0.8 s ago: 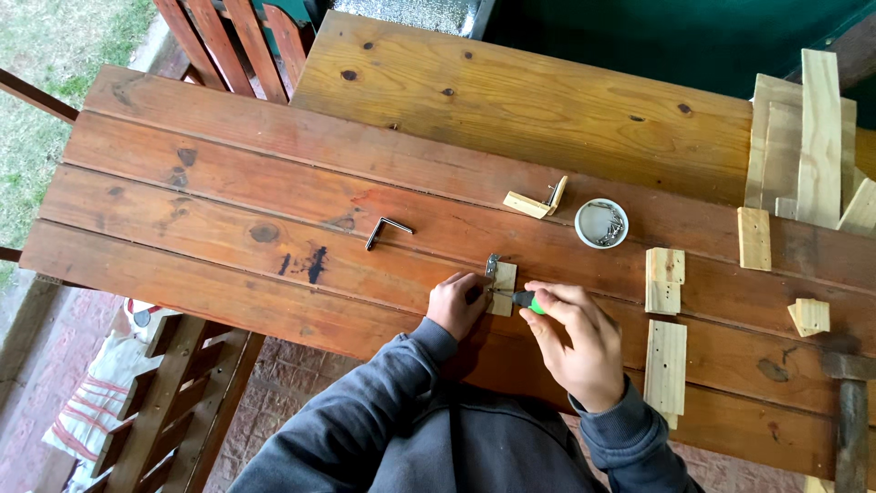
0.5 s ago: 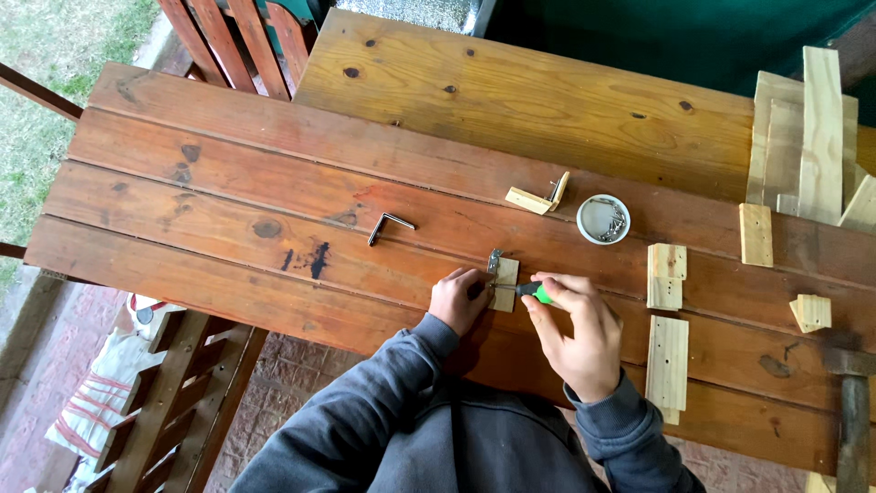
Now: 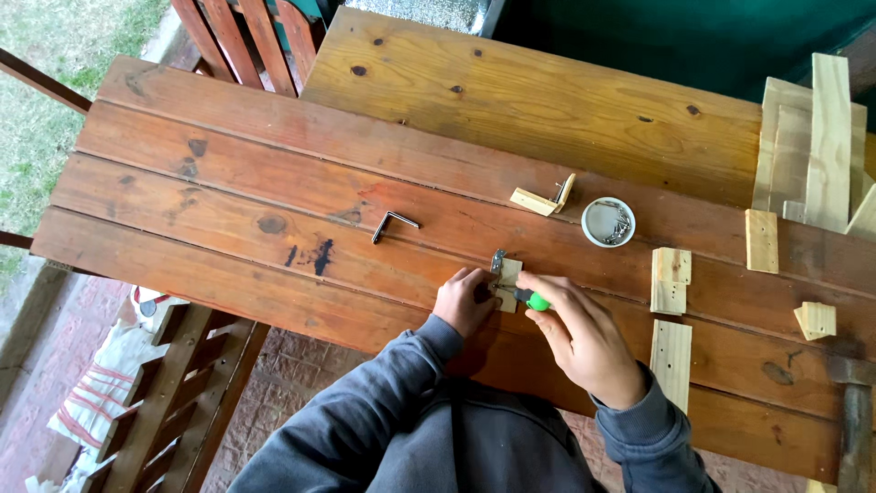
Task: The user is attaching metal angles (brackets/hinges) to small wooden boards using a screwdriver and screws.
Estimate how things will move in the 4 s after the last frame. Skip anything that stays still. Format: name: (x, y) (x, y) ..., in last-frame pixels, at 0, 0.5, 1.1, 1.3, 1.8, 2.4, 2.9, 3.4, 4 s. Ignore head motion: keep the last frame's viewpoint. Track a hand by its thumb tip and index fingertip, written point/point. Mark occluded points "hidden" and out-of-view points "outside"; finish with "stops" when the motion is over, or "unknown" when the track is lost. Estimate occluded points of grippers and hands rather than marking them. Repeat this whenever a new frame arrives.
screwdriver with green and black handle: (523, 294) (552, 293) (717, 411) (658, 365) (639, 308) stops
small wooden board with metal bracket: (506, 283) (507, 283) (504, 277) (496, 274) (487, 277) (490, 275) (486, 264) (486, 277) (494, 264)
small wooden board with drilled holes: (672, 267) (672, 267) (672, 267) (672, 267) (672, 267) (683, 268) (543, 291) (503, 294) (495, 291)
left hand: (495, 302)/(493, 279) (496, 303)/(493, 281) (486, 308)/(486, 268) (487, 302)/(483, 257) (476, 300)/(477, 262) (497, 297)/(487, 258) (490, 289)/(487, 251) (485, 301)/(486, 262) (473, 274)/(475, 245)
right hand: (532, 309)/(520, 274) (526, 309)/(537, 286) (615, 346)/(636, 336) (595, 360)/(614, 350) (630, 324)/(639, 324) (665, 274)/(693, 273) (544, 306)/(547, 272) (505, 312)/(514, 284) (506, 309)/(504, 300)

